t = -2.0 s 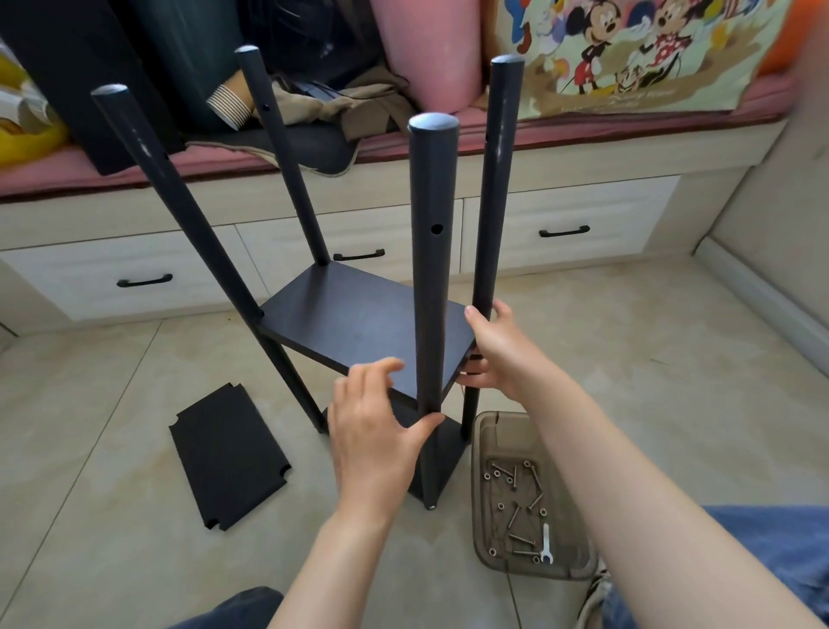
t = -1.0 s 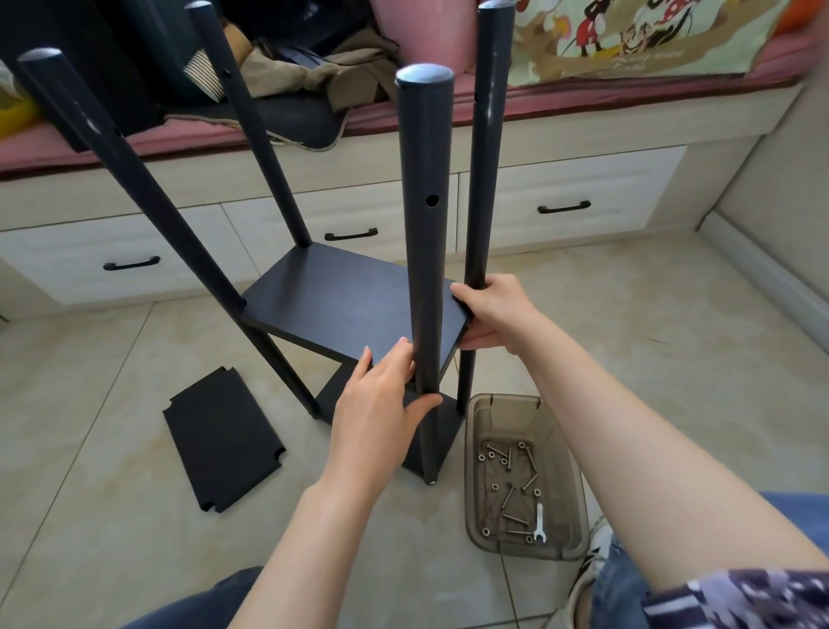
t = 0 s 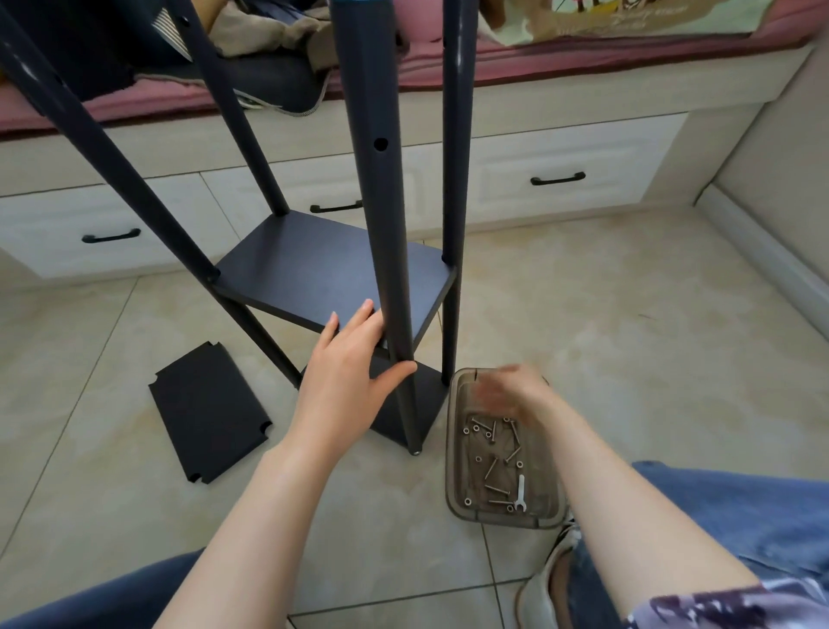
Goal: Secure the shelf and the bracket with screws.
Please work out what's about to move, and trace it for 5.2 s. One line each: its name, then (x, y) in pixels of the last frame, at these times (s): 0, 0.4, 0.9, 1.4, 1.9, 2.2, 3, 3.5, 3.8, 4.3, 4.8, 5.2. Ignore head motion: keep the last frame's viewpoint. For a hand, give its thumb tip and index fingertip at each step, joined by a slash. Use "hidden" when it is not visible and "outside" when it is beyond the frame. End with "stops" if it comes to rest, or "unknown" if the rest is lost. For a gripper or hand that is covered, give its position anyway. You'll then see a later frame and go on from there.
black four-legged shelf rack: (334, 275) (342, 279) (351, 278) (342, 273) (337, 268) (310, 253) (164, 272) (153, 370) (191, 371) (199, 382) (190, 390) (189, 396)
left hand: (409, 357)/(397, 306) (407, 365)/(405, 323) (410, 366)/(408, 320) (418, 361)/(410, 295) (416, 355)/(426, 296) (380, 330)/(394, 277) (177, 246)/(185, 215) (138, 361)/(140, 335) (176, 384)/(194, 370) (195, 394)/(210, 437) (191, 432)/(170, 437) (189, 449)/(167, 459)
right hand: (487, 379)/(488, 380) (480, 456)/(479, 455) (486, 454)/(485, 454) (485, 373)/(486, 376) (420, 352)/(412, 362) (384, 331)/(382, 345) (259, 256)/(264, 261) (223, 310)/(230, 309) (246, 328)/(252, 326) (250, 339)/(258, 335) (247, 367)/(257, 364) (253, 378)/(264, 374)

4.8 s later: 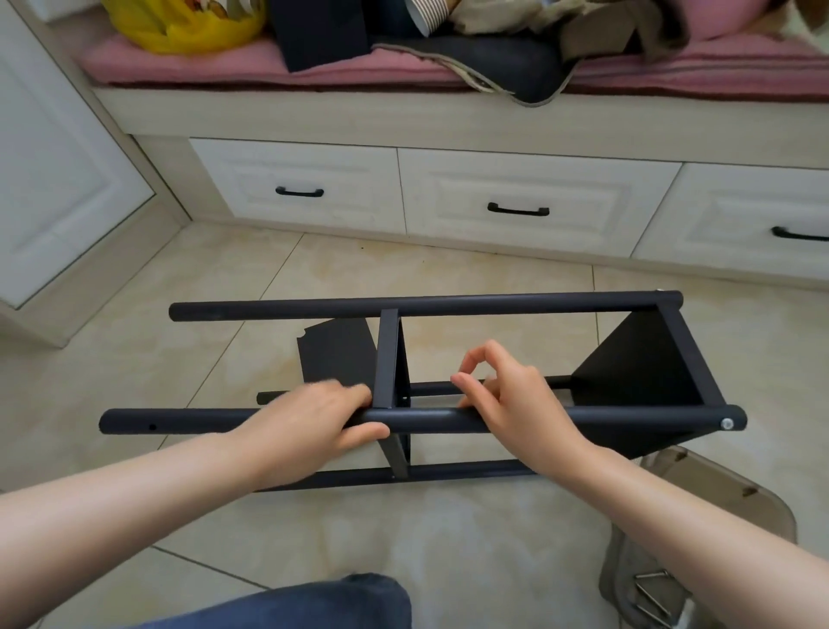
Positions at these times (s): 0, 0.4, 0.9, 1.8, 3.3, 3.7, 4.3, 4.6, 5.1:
black four-legged shelf rack: (391, 383) (389, 389) (382, 399) (382, 400) (372, 406) stops
small metal nut: hidden (460, 381) (427, 351) (394, 340) (410, 386) (408, 429) hidden hidden hidden
left hand: (387, 430)/(356, 422) (388, 452)/(353, 447) (388, 481)/(343, 469) (396, 477)/(400, 404) (393, 479)/(400, 384) (394, 479)/(396, 399) (392, 484)/(395, 402) stops
right hand: (454, 378)/(463, 376) (452, 389)/(463, 389) (425, 359)/(422, 352) (395, 339)/(401, 332) (412, 387)/(410, 376) (409, 429)/(409, 429) (382, 442)/(379, 451) (382, 453)/(378, 458) (384, 452)/(376, 458)

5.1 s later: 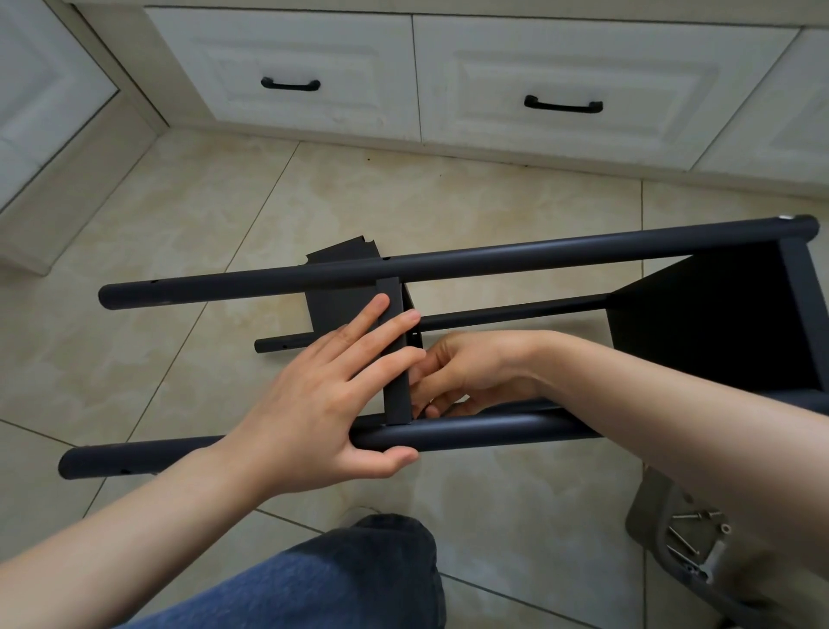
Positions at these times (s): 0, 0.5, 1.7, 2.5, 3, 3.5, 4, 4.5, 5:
left hand: (418, 447)/(420, 351) (421, 445)/(420, 348) (422, 456)/(422, 358) (422, 457)/(422, 363) (423, 456)/(420, 362) (423, 457)/(420, 368) (422, 457)/(420, 368) (421, 442)/(422, 348) (342, 427)/(383, 354)
right hand: (406, 401)/(398, 409) (406, 404)/(407, 416) (409, 416)/(416, 425) (403, 412)/(404, 425) (405, 411)/(415, 424) (400, 409)/(407, 421) (403, 413)/(416, 423) (409, 393)/(420, 416) (435, 428)/(433, 415)

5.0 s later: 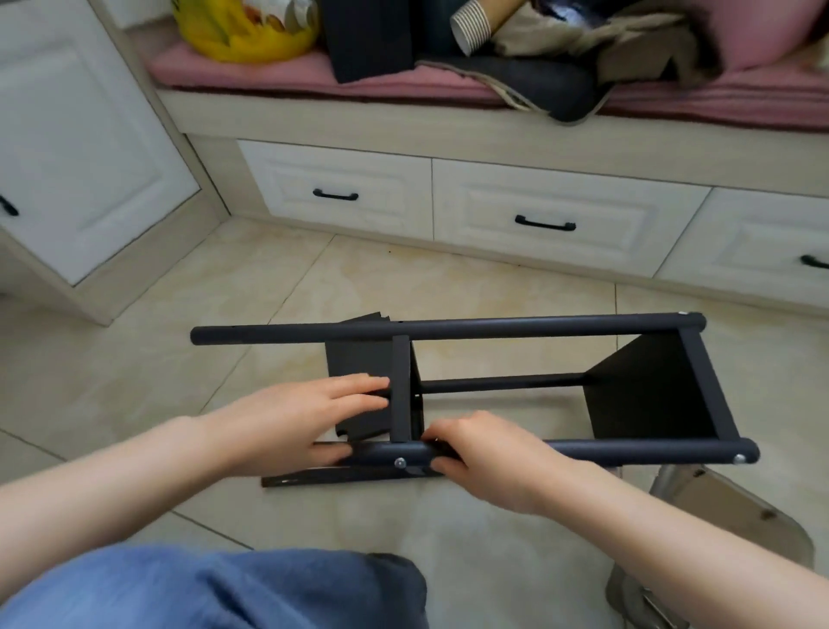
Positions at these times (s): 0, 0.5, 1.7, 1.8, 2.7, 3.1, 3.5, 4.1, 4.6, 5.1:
black four-legged shelf rack: (405, 396) (402, 397) (424, 354) (430, 338) (475, 241) (533, 291) (530, 300) (599, 294) (582, 292) (575, 304)
left hand: (359, 447)/(394, 395) (303, 449)/(308, 483) (325, 325)/(303, 319) (333, 296)/(310, 286) (526, 108)/(492, 27) (568, 193)/(549, 125) (608, 211)/(592, 140) (579, 207)/(601, 140) (480, 254)/(496, 205) (469, 275)/(450, 240)
right hand: (430, 454)/(429, 447) (431, 448)/(428, 444) (491, 353)/(470, 339) (493, 334)/(482, 327) (594, 263)/(569, 254) (643, 223)/(652, 180) (648, 239)/(641, 171) (712, 265)/(722, 241) (657, 340)/(663, 264) (655, 339)/(645, 309)

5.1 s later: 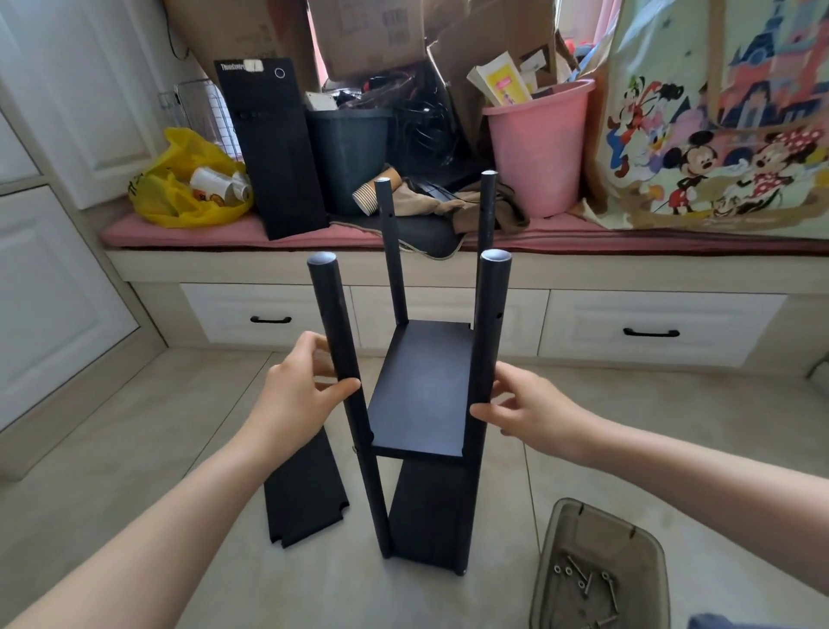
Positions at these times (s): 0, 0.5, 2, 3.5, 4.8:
translucent plastic hardware box: (600, 573) (600, 573) (600, 573) (584, 597) (528, 616)
left hand: (355, 380)/(340, 359) (435, 457)/(442, 483) (458, 439)/(461, 440) (456, 449)/(461, 446) (453, 451)/(460, 447)
right hand: (471, 404)/(465, 386) (472, 381)/(467, 363) (476, 387)/(467, 370) (516, 617)/(540, 582) outside/(530, 622)

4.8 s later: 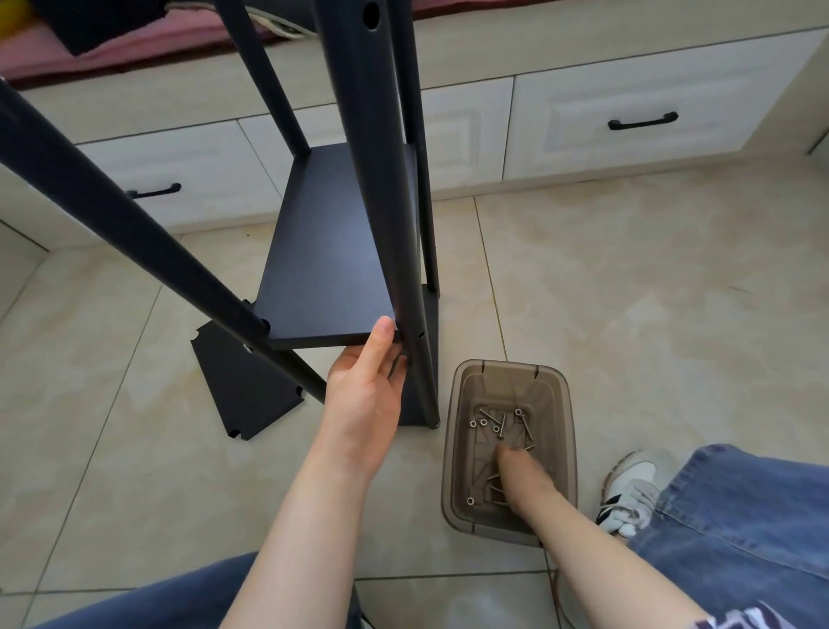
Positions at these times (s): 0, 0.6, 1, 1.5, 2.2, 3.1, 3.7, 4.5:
silver screw: hidden (481, 411) (459, 348) (428, 346) (427, 341) (421, 338) stops
right hand: (520, 470)/(506, 454) (488, 421)/(486, 419) (470, 355)/(470, 356) (441, 358)/(441, 358) (440, 344)/(438, 341) (430, 344)/(429, 332) (427, 342)/(423, 330) (424, 341)/(429, 336)

